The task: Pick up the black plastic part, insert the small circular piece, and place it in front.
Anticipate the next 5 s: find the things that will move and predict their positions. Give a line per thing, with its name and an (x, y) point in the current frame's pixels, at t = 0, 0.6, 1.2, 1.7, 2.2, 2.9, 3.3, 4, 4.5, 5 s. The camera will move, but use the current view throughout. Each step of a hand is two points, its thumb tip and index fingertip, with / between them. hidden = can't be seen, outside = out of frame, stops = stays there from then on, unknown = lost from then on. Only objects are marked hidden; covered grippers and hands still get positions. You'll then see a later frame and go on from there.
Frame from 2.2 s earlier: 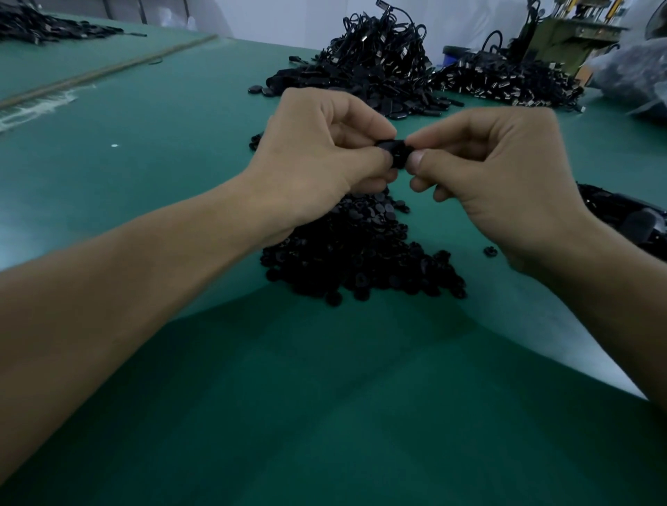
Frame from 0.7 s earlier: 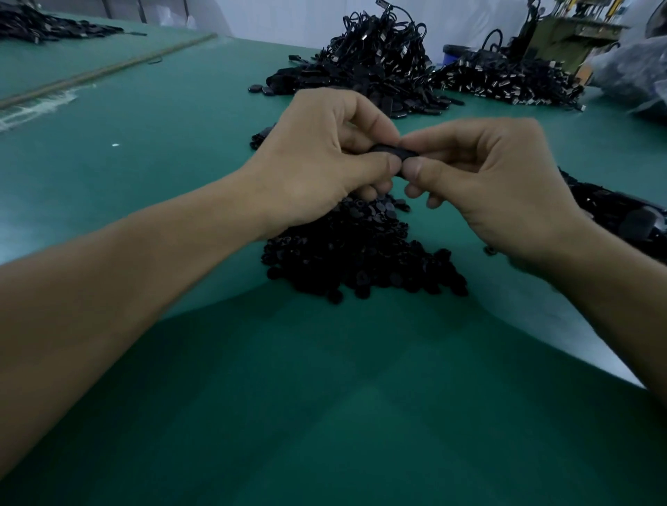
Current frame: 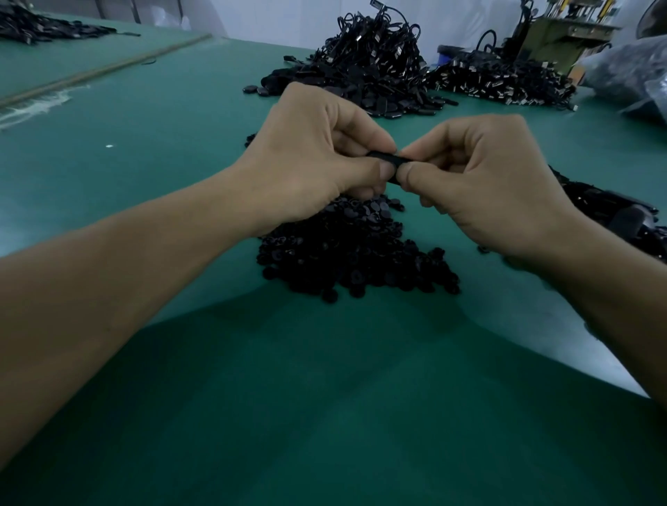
black oval plastic part: (389, 160) (292, 132) hidden hidden hidden hidden hidden hidden hidden hidden
black oval plastic part: hidden (449, 185) (430, 191) (415, 179) (395, 163) (366, 124) (361, 116) (367, 132) (376, 144) (388, 147)
small black round piece: hidden hidden hidden hidden hidden hidden hidden hidden (407, 144) (416, 132)
left hand: (386, 175)/(388, 159) (280, 140)/(286, 126) (285, 154)/(300, 127) (359, 146)/(368, 135) (384, 162)/(385, 160) (382, 135)/(386, 127) (382, 123)/(379, 115) (359, 132)/(348, 136) (363, 141)/(362, 134) (374, 155)/(375, 140)
right hand: (398, 169)/(398, 168) (454, 191)/(451, 172) (446, 189)/(437, 184) (422, 172)/(418, 176) (409, 166)/(410, 141) (404, 183)/(396, 174) (395, 200)/(395, 206) (410, 150)/(395, 151) (404, 145)/(398, 123) (417, 134)/(417, 123)

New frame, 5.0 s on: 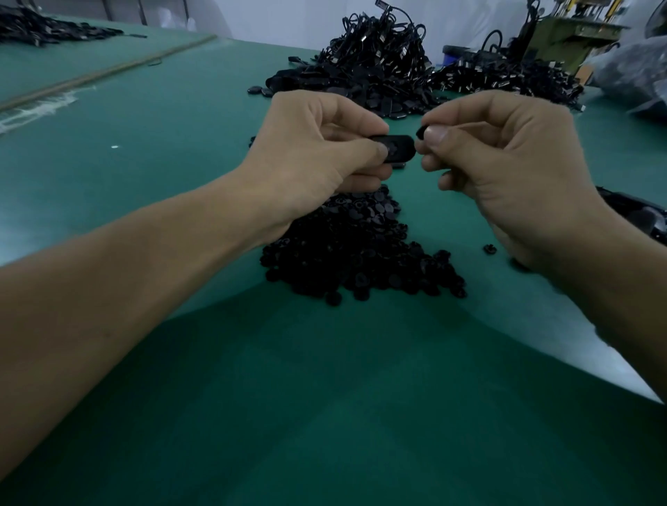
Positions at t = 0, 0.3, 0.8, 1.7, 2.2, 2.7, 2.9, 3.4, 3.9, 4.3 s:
black oval plastic part: (393, 148) (386, 144) (387, 144) (408, 156) (380, 167) (386, 168) (389, 161) (395, 159) (397, 156) (392, 165)
left hand: (379, 156)/(380, 141) (377, 152)/(376, 137) (375, 155)/(375, 139) (396, 178)/(407, 153) (378, 178)/(396, 156) (388, 178)/(395, 162) (394, 176)/(397, 158) (395, 177)/(399, 153) (391, 170)/(397, 151) (390, 176)/(393, 157)
right hand: (422, 135)/(423, 124) (424, 139)/(423, 131) (427, 140)/(417, 125) (414, 163)/(451, 138) (404, 170)/(424, 154) (402, 169)/(414, 157) (400, 165)/(409, 160) (405, 167)/(408, 155) (405, 169)/(408, 151) (398, 171)/(403, 162)

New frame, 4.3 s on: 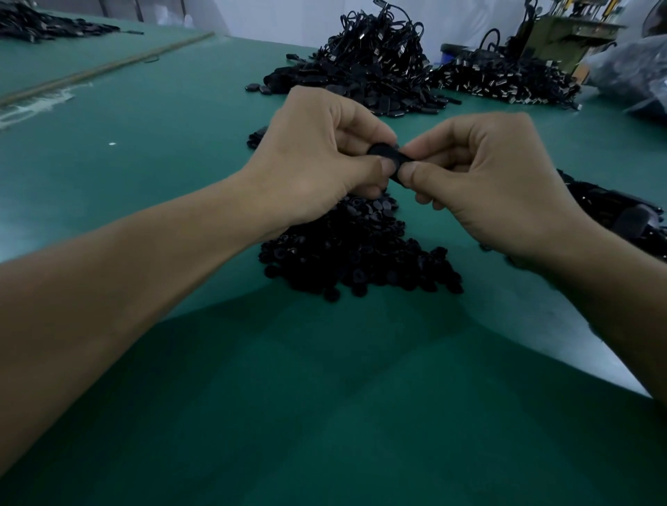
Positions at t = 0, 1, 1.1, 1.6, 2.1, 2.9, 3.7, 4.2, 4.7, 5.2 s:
black oval plastic part: (390, 162) (291, 136) hidden hidden hidden hidden hidden hidden hidden hidden
black oval plastic part: hidden (464, 170) (457, 170) (448, 154) (399, 160) (297, 129) hidden hidden hidden hidden
black oval plastic part: hidden hidden hidden hidden hidden hidden (432, 204) (429, 203) (415, 172) (400, 166)
left hand: (388, 173)/(391, 154) (283, 148)/(286, 131) (291, 148)/(287, 125) (298, 136)/(315, 125) (388, 141)/(390, 155) (281, 148)/(298, 124) (299, 147)/(308, 144) (312, 143)/(327, 138) (392, 158)/(385, 151) (384, 167)/(390, 150)
right hand: (396, 168)/(401, 159) (475, 187)/(462, 187) (476, 187)/(455, 186) (456, 155)/(449, 153) (402, 167)/(415, 156) (464, 188)/(455, 190) (468, 189)/(447, 180) (425, 203)/(433, 203) (415, 174)/(409, 167) (414, 163)/(418, 147)

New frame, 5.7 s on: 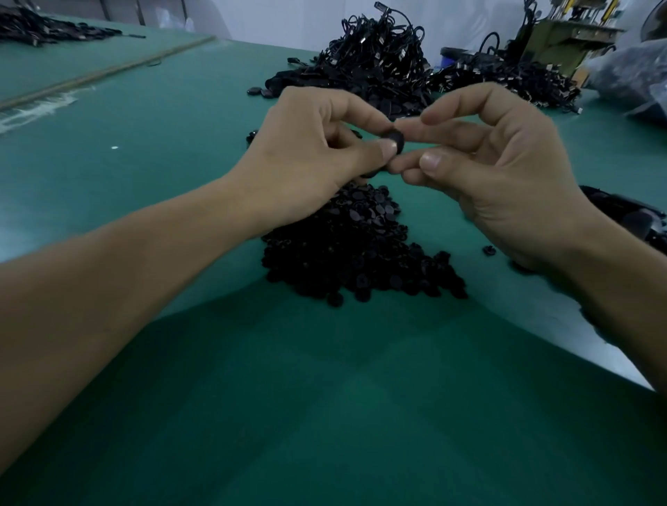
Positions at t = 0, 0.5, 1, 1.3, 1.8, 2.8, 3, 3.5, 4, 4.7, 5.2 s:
black oval plastic part: (387, 149) (361, 156) (372, 157) (372, 151) (392, 158) (399, 160) (389, 160) (391, 164) (392, 168) (386, 165) (293, 139)
small black round piece: hidden hidden (417, 192) (422, 154) (416, 154) hidden hidden hidden hidden hidden hidden
left hand: (392, 148)/(388, 135) (359, 151)/(363, 126) (364, 149)/(360, 135) (362, 153)/(360, 147) (381, 171)/(382, 154) (389, 181)/(398, 158) (392, 171)/(394, 155) (389, 175)/(394, 152) (390, 179)/(390, 157) (379, 168)/(383, 155) (278, 154)/(289, 132)
right hand: (419, 164)/(427, 130) (398, 227)/(398, 229) (418, 191)/(418, 194) (424, 156)/(422, 146) (413, 162)/(418, 143) (404, 164)/(433, 150) (405, 166)/(426, 160) (400, 170)/(401, 153) (402, 175)/(409, 168) (406, 169)/(397, 155) (472, 188)/(460, 204)

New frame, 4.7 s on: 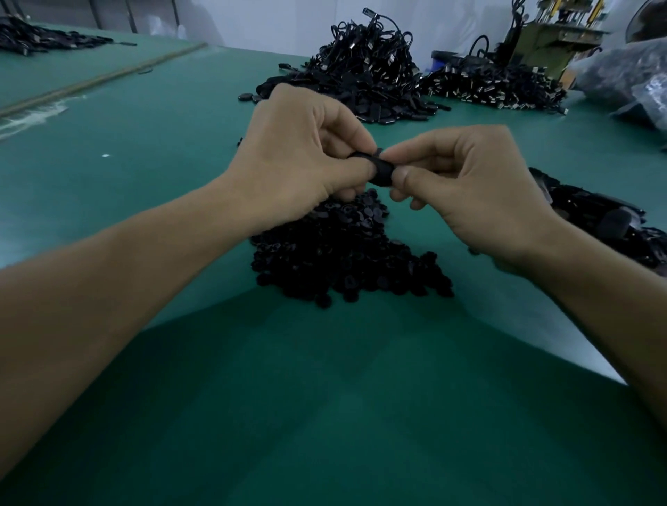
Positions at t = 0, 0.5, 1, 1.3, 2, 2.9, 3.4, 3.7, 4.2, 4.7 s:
black oval plastic part: (373, 169) (283, 144) hidden hidden hidden hidden hidden hidden hidden hidden
black oval plastic part: hidden hidden hidden hidden (399, 172) (296, 157) hidden hidden hidden hidden
black oval plastic part: hidden hidden hidden hidden hidden (466, 201) (415, 175) (342, 125) hidden hidden
black oval plastic part: hidden hidden hidden hidden hidden hidden hidden hidden (474, 182) (434, 169)
left hand: (366, 171)/(369, 159) (269, 159)/(279, 137) (277, 159)/(300, 149) (282, 159)/(301, 160) (369, 166)/(364, 167) (280, 157)/(279, 132) (360, 144)/(357, 133) (346, 139)/(349, 118) (270, 151)/(286, 128) (352, 146)/(356, 143)
right hand: (392, 172)/(382, 159) (459, 190)/(448, 205) (474, 193)/(459, 209) (469, 185)/(464, 194) (406, 169)/(409, 159) (457, 183)/(451, 189) (425, 174)/(425, 162) (438, 177)/(431, 163) (476, 160)/(472, 177) (442, 167)/(437, 152)

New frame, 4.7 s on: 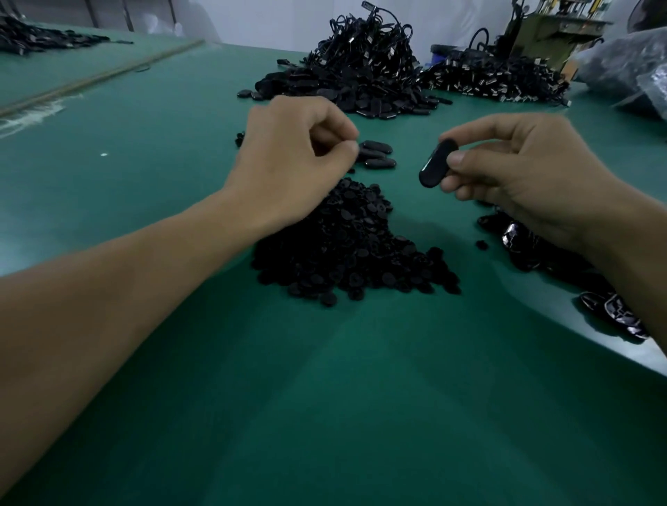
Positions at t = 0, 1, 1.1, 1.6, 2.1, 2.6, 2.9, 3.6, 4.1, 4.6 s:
black oval plastic part: hidden hidden hidden (497, 170) (423, 155) (407, 171) (397, 164) (297, 128) (290, 128) hidden
black oval plastic part: hidden hidden hidden (515, 169) (446, 162) (433, 171) (431, 164) (435, 193) (427, 175) (383, 151)
black oval plastic part: hidden hidden hidden hidden (437, 184) (407, 205) stops
left hand: (354, 140)/(358, 137) (292, 153)/(280, 151) (295, 150)/(277, 149) (277, 110)/(276, 128) (433, 164)/(423, 137) (402, 167)/(404, 159) (384, 161)/(393, 151) (299, 127)/(301, 112) (269, 136)/(297, 111) (377, 145)/(381, 145)
right hand: (446, 160)/(441, 145) (486, 176)/(491, 190) (498, 152)/(502, 167) (518, 128)/(510, 145) (454, 125)/(446, 144) (447, 152)/(439, 169) (450, 146)/(445, 149) (436, 184)/(436, 178) (439, 174)/(440, 161) (414, 187)/(413, 161)

